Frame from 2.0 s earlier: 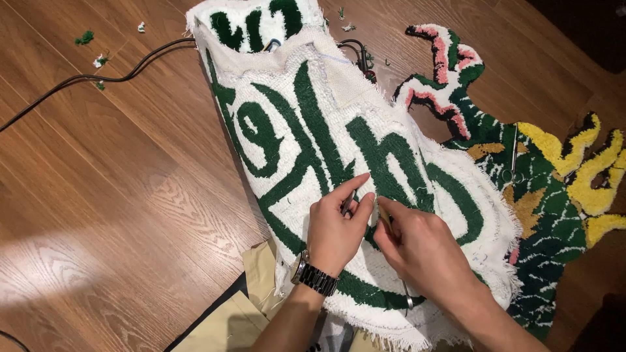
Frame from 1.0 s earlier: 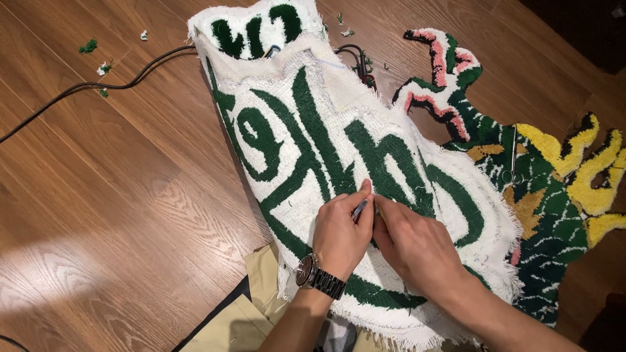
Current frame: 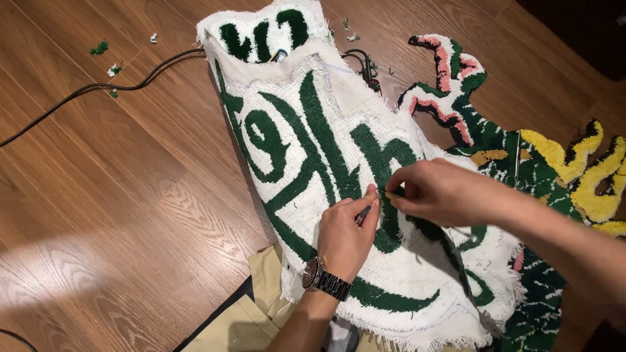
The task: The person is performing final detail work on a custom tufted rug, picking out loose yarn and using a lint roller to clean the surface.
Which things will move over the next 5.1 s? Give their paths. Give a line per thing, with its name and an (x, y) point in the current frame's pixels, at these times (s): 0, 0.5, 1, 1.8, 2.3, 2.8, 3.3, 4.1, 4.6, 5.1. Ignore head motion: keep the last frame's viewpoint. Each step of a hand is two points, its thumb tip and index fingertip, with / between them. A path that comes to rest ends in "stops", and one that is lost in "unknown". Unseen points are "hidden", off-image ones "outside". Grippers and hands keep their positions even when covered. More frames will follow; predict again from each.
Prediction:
wooden-handled pick tool: (403, 194) (418, 190) (406, 212) (407, 211) (414, 206) (409, 185) (447, 84) (412, 247) (405, 248) (407, 253)
metal tweezers: (363, 214) (355, 212) (359, 201) (344, 200) (334, 197) (349, 198) (339, 203) (351, 208) stops
left hand: (373, 205)/(372, 196) (372, 207)/(371, 191) (368, 195)/(367, 200) (364, 192)/(367, 192) (362, 186)/(355, 179) (369, 199)/(367, 179) (365, 199)/(363, 183) (382, 217)/(368, 193) (378, 217)/(365, 192) (376, 216)/(367, 193)
right hand: (402, 201)/(392, 195) (414, 198)/(400, 183) (405, 211)/(392, 198) (404, 211)/(388, 194) (412, 207)/(396, 192) (385, 197)/(383, 201) (426, 90)/(428, 56) (396, 228)/(391, 216) (388, 231)/(385, 215) (392, 232)/(389, 221)

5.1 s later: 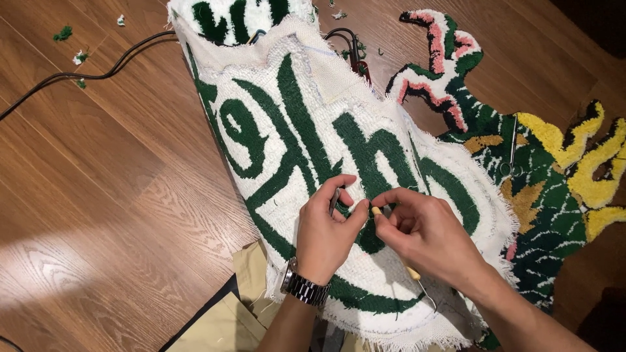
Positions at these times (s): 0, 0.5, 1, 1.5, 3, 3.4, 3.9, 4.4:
left hand: (362, 207)/(351, 182) (363, 208)/(351, 182) (362, 208)/(351, 183) (361, 210)/(350, 184) (359, 207)/(349, 186) (358, 196)/(359, 192) (345, 186)/(350, 190) (343, 191)/(350, 189)

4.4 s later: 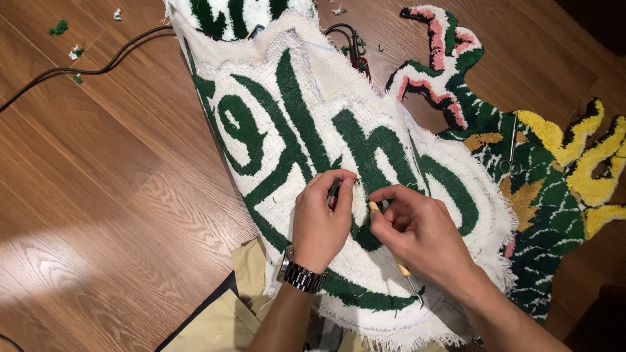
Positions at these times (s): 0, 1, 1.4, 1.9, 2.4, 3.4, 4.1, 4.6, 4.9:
wooden-handled pick tool: (389, 240) (391, 234) (396, 236) (402, 234) (391, 237) (394, 236) (400, 232) stops
metal tweezers: (334, 190) (342, 197) (345, 191) (349, 183) (343, 181) (343, 188) (347, 190) (339, 175) (334, 184)
left hand: (346, 184)/(353, 182) (359, 193)/(358, 179) (359, 184)/(356, 183) (359, 182)/(355, 185) (357, 177)/(356, 182) (362, 191)/(361, 178) (362, 188)/(360, 193) (349, 171)/(351, 178) (349, 180)/(350, 181)
right hand: (376, 218)/(372, 203) (376, 212)/(374, 198) (381, 215)/(377, 198) (386, 213)/(383, 195) (374, 217)/(372, 202) (380, 213)/(378, 197) (387, 210)/(386, 192) stops

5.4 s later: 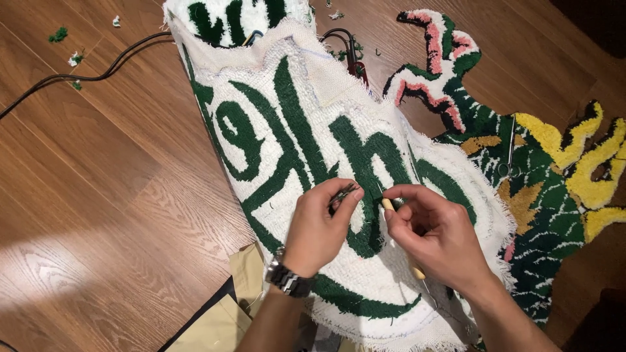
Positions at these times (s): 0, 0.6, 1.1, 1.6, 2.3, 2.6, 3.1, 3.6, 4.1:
wooden-handled pick tool: (403, 240) (407, 194) (413, 123) (405, 80) (389, 249) stops
metal tweezers: (340, 197) (344, 187) (327, 180) (313, 204) (328, 212) stops
left hand: (358, 196)/(359, 191) (349, 205)/(370, 177) (349, 188)/(348, 155) (352, 203)/(340, 179) (361, 225)/(348, 190) stops
right hand: (389, 222)/(382, 201) (374, 203)/(373, 173) (391, 136)/(384, 126) (405, 79)/(403, 72) (377, 240)/(366, 216) stops

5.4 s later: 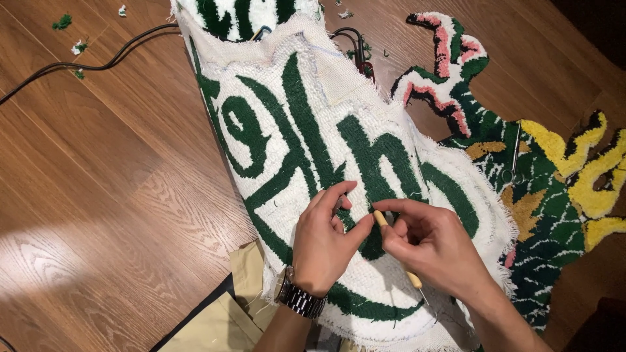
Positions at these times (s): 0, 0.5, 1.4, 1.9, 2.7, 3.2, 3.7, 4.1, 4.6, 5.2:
wooden-handled pick tool: (397, 248) (398, 248) (401, 250) (394, 247) (392, 243) (404, 241) (403, 219) (417, 194) (397, 182) (436, 54)
metal tweezers: (337, 206) (338, 204) (324, 189) (332, 194) (343, 196) (349, 198) (344, 192) (345, 191) (350, 198) (322, 208)
left hand: (366, 222)/(356, 186) (360, 211)/(357, 184) (345, 184)/(347, 185) (352, 192)/(354, 193) (356, 206)/(362, 188) (362, 198)/(363, 196) (364, 184)/(366, 183) (357, 191)/(372, 177) (360, 213)/(369, 169) (342, 202)/(340, 177)
right hand: (385, 238)/(373, 215) (387, 238)/(374, 214) (390, 240)/(375, 215) (382, 235)/(369, 214) (381, 237)/(366, 209) (395, 230)/(380, 203) (402, 221)/(396, 187) (387, 201)/(386, 185) (376, 188)/(372, 182) (421, 60)/(421, 38)

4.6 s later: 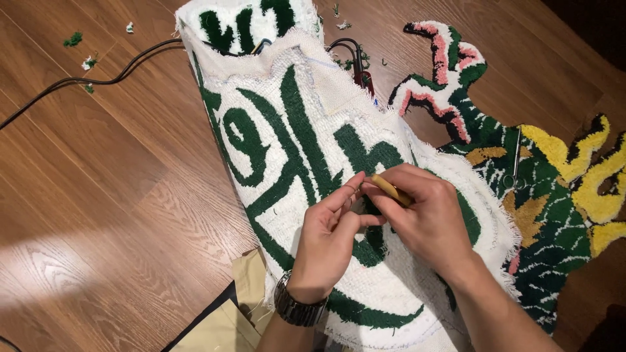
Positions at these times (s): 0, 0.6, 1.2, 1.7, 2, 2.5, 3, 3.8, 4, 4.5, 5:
wooden-handled pick tool: (390, 190) (426, 66) (387, 211) (386, 260) (385, 258) (382, 261) (381, 262) stops
metal tweezers: (345, 206) (318, 216) (331, 220) stops
left hand: (355, 221)/(363, 177) (337, 210)/(336, 185) (363, 228)/(348, 203) (356, 229)/(347, 200) (354, 228)/(348, 199) (353, 228)/(346, 200) (353, 227)/(346, 199) (353, 226)/(348, 201) (353, 226)/(347, 201) stops
right hand: (370, 196)/(366, 190) (412, 72)/(411, 51) (388, 214)/(378, 192) (373, 243)/(361, 220) (370, 240)/(362, 221) (369, 245)/(361, 224) (369, 245)/(360, 227) (372, 252)/(363, 224) (369, 253)/(359, 232) stops

